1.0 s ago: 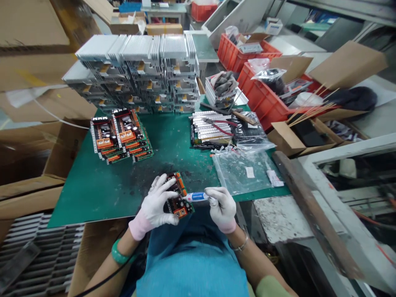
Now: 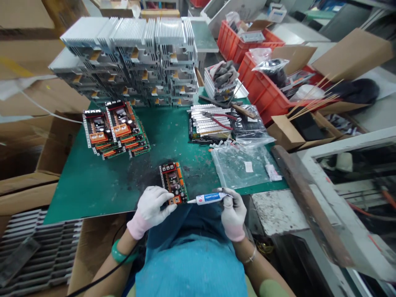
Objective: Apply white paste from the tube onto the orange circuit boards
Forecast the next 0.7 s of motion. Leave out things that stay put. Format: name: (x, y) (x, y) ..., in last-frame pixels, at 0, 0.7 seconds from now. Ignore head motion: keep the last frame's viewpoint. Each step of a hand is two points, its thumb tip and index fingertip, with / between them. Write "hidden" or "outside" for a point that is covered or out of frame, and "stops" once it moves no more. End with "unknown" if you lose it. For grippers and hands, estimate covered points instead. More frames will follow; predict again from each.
right hand: (225, 196)/(221, 192) (223, 185)/(218, 182)

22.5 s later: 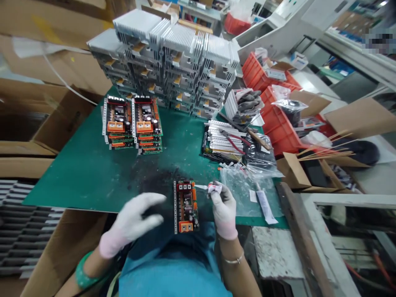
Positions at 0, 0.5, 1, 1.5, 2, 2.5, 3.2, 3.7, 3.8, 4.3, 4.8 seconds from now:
small crumpled paste tube: (213, 188) (216, 192) (212, 189) (202, 186) (198, 187) (203, 190) (187, 204) (176, 200) (177, 201) (200, 229) (202, 234)
right hand: (211, 191)/(212, 185) (215, 193)/(215, 188) (213, 192)/(212, 185) (203, 190)/(201, 184) (198, 191)/(195, 185) (202, 192)/(201, 189) (189, 214)/(180, 211) (177, 212)/(166, 208) (179, 213)/(167, 210) (197, 234)/(197, 229) (201, 241)/(199, 233)

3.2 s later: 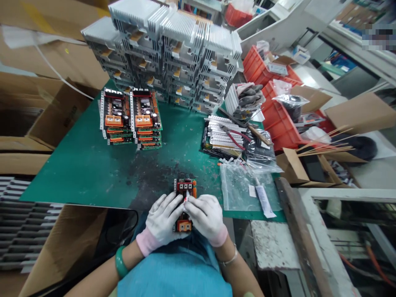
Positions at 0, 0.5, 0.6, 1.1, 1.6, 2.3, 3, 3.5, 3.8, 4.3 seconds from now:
small crumpled paste tube: (187, 199) (177, 194) (177, 196) (200, 222) (202, 228) (185, 248) (219, 214) (213, 179) (212, 179) (211, 183)
left hand: (191, 231)/(185, 205) (191, 228)/(184, 203) (191, 228)/(184, 204) (191, 232)/(186, 205) (192, 231)/(187, 205) (191, 230)/(187, 205) (190, 225)/(186, 209) (186, 219)/(183, 211) stops
right hand: (189, 209)/(180, 206) (177, 207)/(166, 203) (179, 208)/(168, 205) (198, 227)/(197, 223) (201, 235)/(200, 226) (185, 261)/(180, 258) (216, 217)/(221, 208) (214, 180)/(214, 177) (213, 180)/(213, 177) (210, 184)/(210, 181)

